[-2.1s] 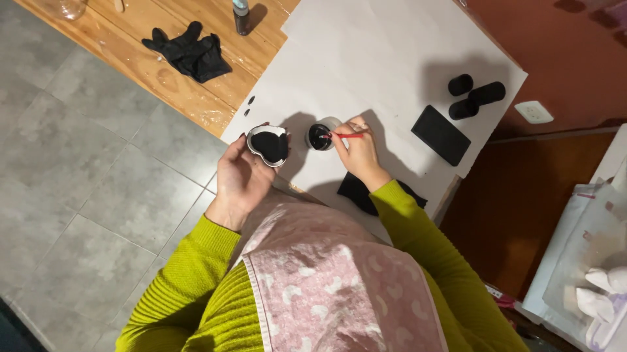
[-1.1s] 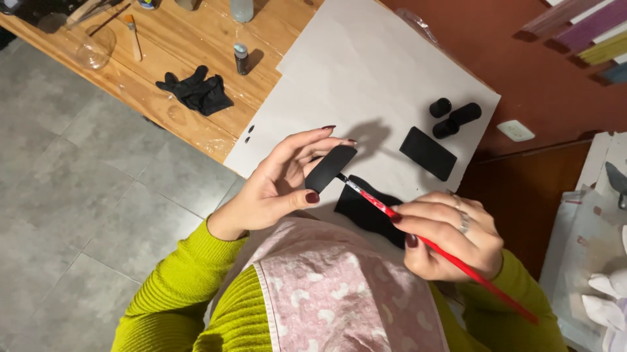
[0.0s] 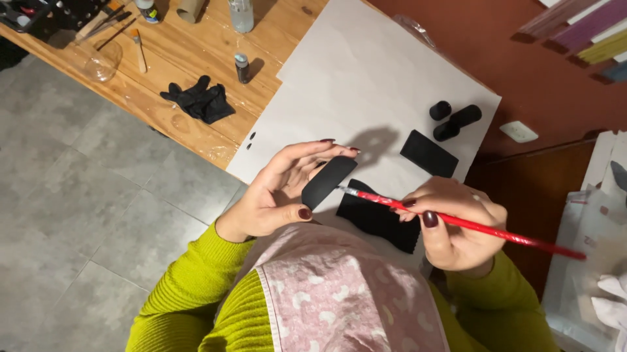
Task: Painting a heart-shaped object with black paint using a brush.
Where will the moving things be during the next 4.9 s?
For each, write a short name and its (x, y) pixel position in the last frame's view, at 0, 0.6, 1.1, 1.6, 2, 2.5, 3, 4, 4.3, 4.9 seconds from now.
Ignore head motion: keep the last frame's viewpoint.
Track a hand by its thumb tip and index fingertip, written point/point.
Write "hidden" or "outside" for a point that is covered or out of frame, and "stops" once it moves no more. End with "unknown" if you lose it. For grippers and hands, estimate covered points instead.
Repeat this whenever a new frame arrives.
heart-shaped dish: (328, 182) (330, 183) (329, 181) (327, 177) (327, 173) (324, 167) (319, 163) (316, 153) (316, 152) (304, 140)
red-handled paintbrush: (453, 220) (457, 212) (457, 218) (453, 221) (449, 233) (436, 253) (431, 268) (447, 242) (443, 239) (493, 206)
left hand: (312, 219)/(326, 149) (314, 217)/(331, 144) (308, 213)/(328, 141) (307, 206)/(326, 136) (306, 205)/(326, 133) (302, 193)/(320, 131) (289, 180)/(316, 121) (278, 149)/(321, 122) (276, 146)/(323, 120) (269, 132)/(309, 118)
right hand: (431, 211)/(418, 205) (442, 207)/(422, 201) (448, 212)/(430, 209) (447, 219)/(432, 213) (444, 226)/(435, 218) (428, 240)/(425, 235) (422, 251)/(420, 246) (432, 230)/(430, 222) (433, 234)/(433, 225) (495, 205)/(485, 197)

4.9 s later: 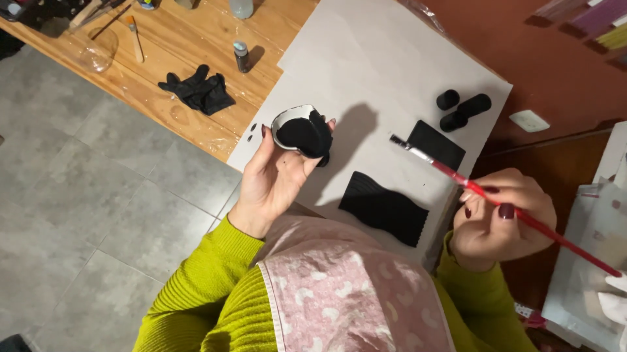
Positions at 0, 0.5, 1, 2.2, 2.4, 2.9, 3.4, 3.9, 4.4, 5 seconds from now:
heart-shaped dish: (302, 133) (270, 138) (276, 144) (320, 173) (322, 177) (320, 181) (317, 183) (316, 189) (316, 194) (315, 199)
red-handled paintbrush: (500, 203) (355, 152) (344, 154) (393, 213) (393, 215) (398, 222) (401, 233) (400, 243) (409, 246) (406, 250)
left hand: (264, 126)/(307, 110) (242, 140)/(265, 132) (254, 159)/(268, 136) (300, 214)/(301, 134) (296, 218)/(303, 136) (296, 223)/(308, 143) (295, 228)/(310, 147) (288, 232)/(310, 151) (278, 235)/(316, 155) (272, 238)/(326, 162)
right hand: (502, 202)/(491, 193) (349, 154)/(347, 151) (337, 156)/(336, 153) (408, 216)/(399, 204) (408, 223)/(398, 210) (421, 229)/(412, 215) (418, 235)/(408, 224) (408, 245)/(400, 234) (410, 251)/(403, 242) (409, 253)/(401, 246)

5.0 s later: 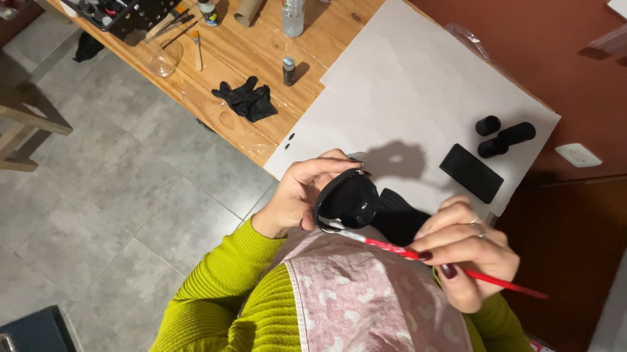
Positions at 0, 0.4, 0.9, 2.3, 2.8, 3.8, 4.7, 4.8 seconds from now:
heart-shaped dish: (346, 199) (348, 202) (347, 204) (348, 204) (349, 204) (346, 199) (355, 175) (354, 173)
red-handled paintbrush: (431, 259) (439, 244) (452, 231) (475, 229) (481, 231) (476, 230) (413, 242) (416, 247)
left hand: (303, 230)/(359, 167) (305, 228)/(362, 170) (305, 229)/(361, 169) (305, 227)/(363, 171) (305, 228)/(365, 171) (305, 216)/(364, 167) (332, 214)/(341, 139) (327, 212)/(340, 139)
right hand: (433, 262)/(426, 254) (457, 244)/(443, 235) (455, 227)/(445, 226) (471, 225)/(459, 226) (478, 232)/(462, 234) (481, 231)/(473, 234) (407, 240)/(409, 223) (411, 241)/(413, 229)

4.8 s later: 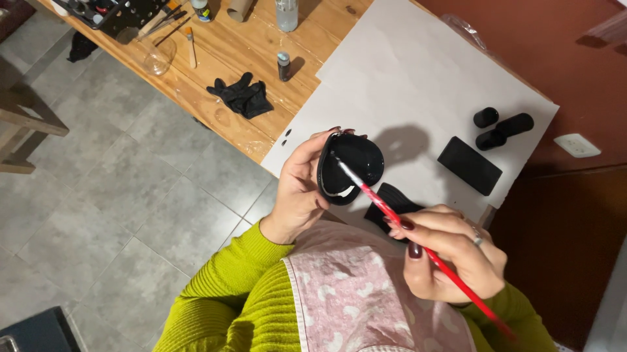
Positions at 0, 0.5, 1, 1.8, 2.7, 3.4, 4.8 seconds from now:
heart-shaped dish: (350, 167) (346, 165) (345, 172) (346, 180) (342, 182) (345, 191) (341, 158)
red-handled paintbrush: (413, 241) (411, 235) (417, 254) (429, 250) (419, 256) (461, 217) (441, 230)
left hand: (323, 207)/(335, 132) (313, 197)/(337, 130) (302, 191)/(348, 138) (300, 203)/(350, 147) (293, 187)/(358, 153) (303, 195)/(359, 159) (302, 157)/(333, 141)
right hand: (409, 235)/(410, 222) (403, 231)/(406, 216) (404, 244)/(403, 232) (433, 246)/(426, 235) (412, 250)/(410, 237) (446, 214)/(430, 209) (428, 212)/(423, 198)

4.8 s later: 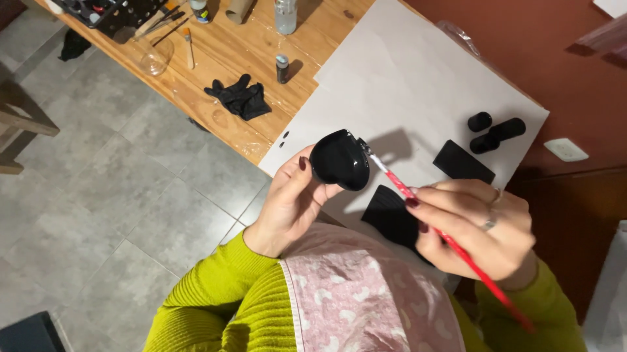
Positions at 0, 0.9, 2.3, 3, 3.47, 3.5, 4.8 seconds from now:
heart-shaped dish: (340, 160) (344, 171) (349, 179) (352, 187) (354, 187) (353, 186) (347, 183)
red-handled paintbrush: (439, 232) (511, 141) (479, 190) (457, 247) (457, 253) (457, 253) (461, 263)
left hand: (302, 159)/(333, 144) (314, 178)/(344, 148) (321, 189)/(345, 157) (341, 215)/(340, 160) (340, 212)/(345, 160) (340, 212)/(345, 160) (318, 197)/(341, 157)
right hand: (426, 214)/(422, 200) (513, 139)/(511, 142) (427, 182)/(422, 172) (402, 213)/(423, 201) (396, 215)/(410, 199) (396, 214)/(408, 198) (401, 219)/(412, 206)

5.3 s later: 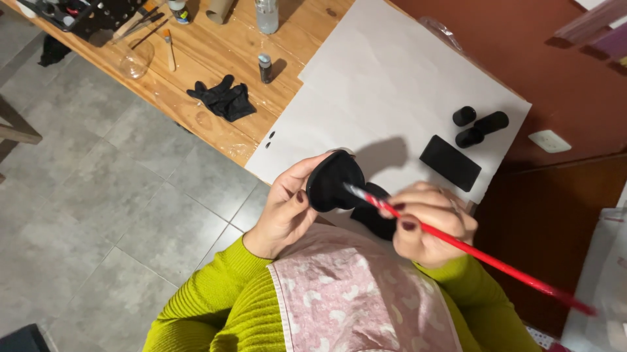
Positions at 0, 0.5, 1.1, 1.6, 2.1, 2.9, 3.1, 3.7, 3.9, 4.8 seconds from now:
heart-shaped dish: (335, 182) (337, 184) (339, 186) (338, 186) (337, 187) (337, 185) (338, 185) (339, 177) (339, 175) (337, 169)
red-handled paintbrush: (456, 243) (460, 242) (474, 237) (479, 227) (482, 229) (482, 259) (480, 259) (446, 250) (450, 269) (448, 244)
left hand: (303, 197)/(332, 154) (305, 196)/(337, 156) (307, 198)/(340, 160) (306, 198)/(340, 160) (305, 199)/(340, 160) (304, 195)/(338, 159) (305, 195)/(337, 158) (314, 198)/(334, 153) (321, 195)/(329, 148) (331, 192)/(325, 145)
right hand: (397, 219)/(407, 201) (400, 220)/(403, 202) (420, 225)/(410, 209) (418, 216)/(407, 209) (418, 221)/(408, 211) (412, 233)/(408, 219) (399, 225)/(405, 210) (402, 221)/(409, 207) (386, 219)/(397, 212) (409, 217)/(414, 209)

